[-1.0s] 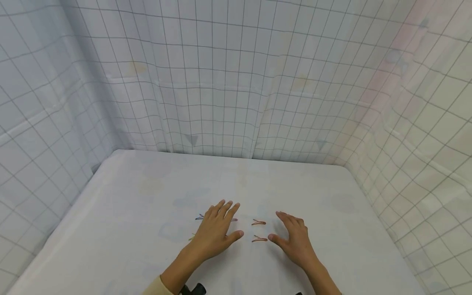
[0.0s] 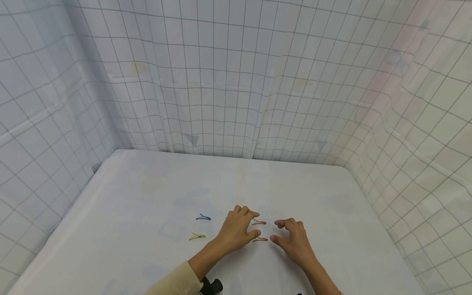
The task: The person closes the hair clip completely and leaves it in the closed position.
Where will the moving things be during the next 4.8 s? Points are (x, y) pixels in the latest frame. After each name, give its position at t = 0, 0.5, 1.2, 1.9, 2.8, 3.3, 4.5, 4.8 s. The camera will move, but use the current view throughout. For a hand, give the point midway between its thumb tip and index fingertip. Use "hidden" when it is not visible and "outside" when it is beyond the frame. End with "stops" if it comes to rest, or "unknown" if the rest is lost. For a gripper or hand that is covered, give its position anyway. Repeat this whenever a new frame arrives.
orange hair clip: (260, 239) (260, 239) (260, 239) (260, 239) (262, 228) (263, 225) stops
left hand: (252, 223) (252, 233) (249, 235) (247, 237) (249, 225) stops
right hand: (266, 231) (261, 236) (256, 238) (256, 240) (260, 228) (261, 225) (255, 224) (255, 225)

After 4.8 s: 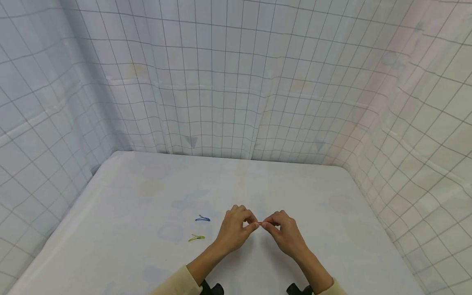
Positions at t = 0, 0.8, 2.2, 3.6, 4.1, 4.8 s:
orange hair clip: (260, 224) (260, 225) (261, 231) (258, 241) stops
left hand: (251, 224) (249, 226) (239, 210) (238, 213) (241, 220) (240, 220)
right hand: (254, 225) (255, 228) (255, 232) (256, 236) (258, 225) (255, 223)

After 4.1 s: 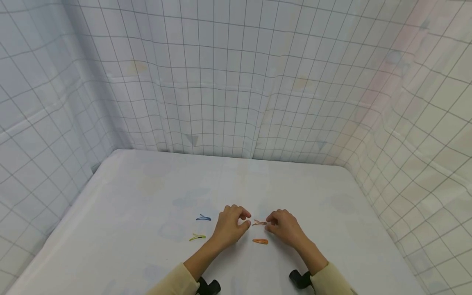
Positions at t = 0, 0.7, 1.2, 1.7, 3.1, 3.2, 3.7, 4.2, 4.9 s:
right hand: (259, 225) (256, 222) (257, 224) (258, 221) (258, 216) (257, 216) (252, 217) stops

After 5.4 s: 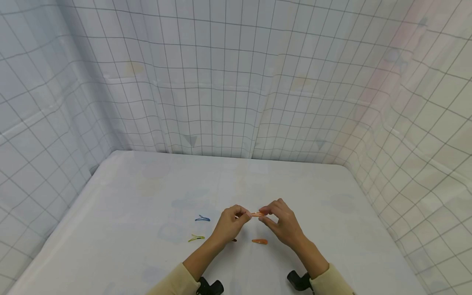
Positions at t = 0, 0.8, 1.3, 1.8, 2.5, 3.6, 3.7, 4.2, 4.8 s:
orange hair clip: (257, 214) (258, 217) (259, 222) stops
dark red hair clip: (235, 240) (235, 240) (235, 240) (235, 240) (235, 240) (235, 240) (235, 240) (223, 240) (224, 240)
left hand: (243, 216) (235, 207) (236, 207) (235, 207) (228, 212) (211, 229) stops
right hand: (252, 216) (254, 220) (255, 223) (255, 225) (249, 225) (228, 239) stops

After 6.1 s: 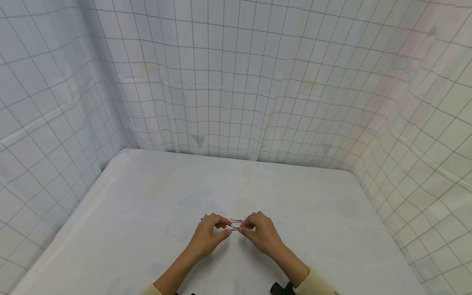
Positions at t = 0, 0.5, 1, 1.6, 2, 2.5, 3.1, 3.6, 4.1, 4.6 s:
left hand: (223, 228) (223, 228) (223, 225) (224, 226) (225, 226) (223, 226) (222, 225) (222, 224) (218, 217) (218, 217)

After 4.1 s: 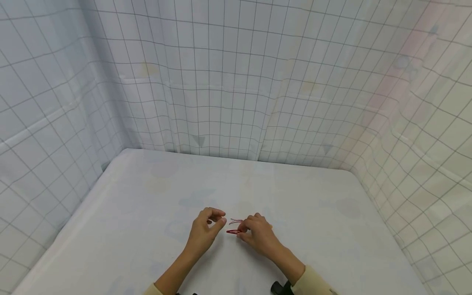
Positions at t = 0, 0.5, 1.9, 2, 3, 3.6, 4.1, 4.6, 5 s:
pink hair clip: (236, 221) (236, 221) (236, 221) (236, 221) (235, 221) (235, 220) (240, 212) (238, 209) (238, 208)
left hand: (218, 217) (219, 217) (218, 217) (218, 217) (217, 217) (216, 217) (221, 211) (226, 208) (225, 210)
right hand: (232, 233) (231, 237) (235, 223) (235, 221) (232, 221) (232, 221) (236, 214) (234, 210) (234, 210)

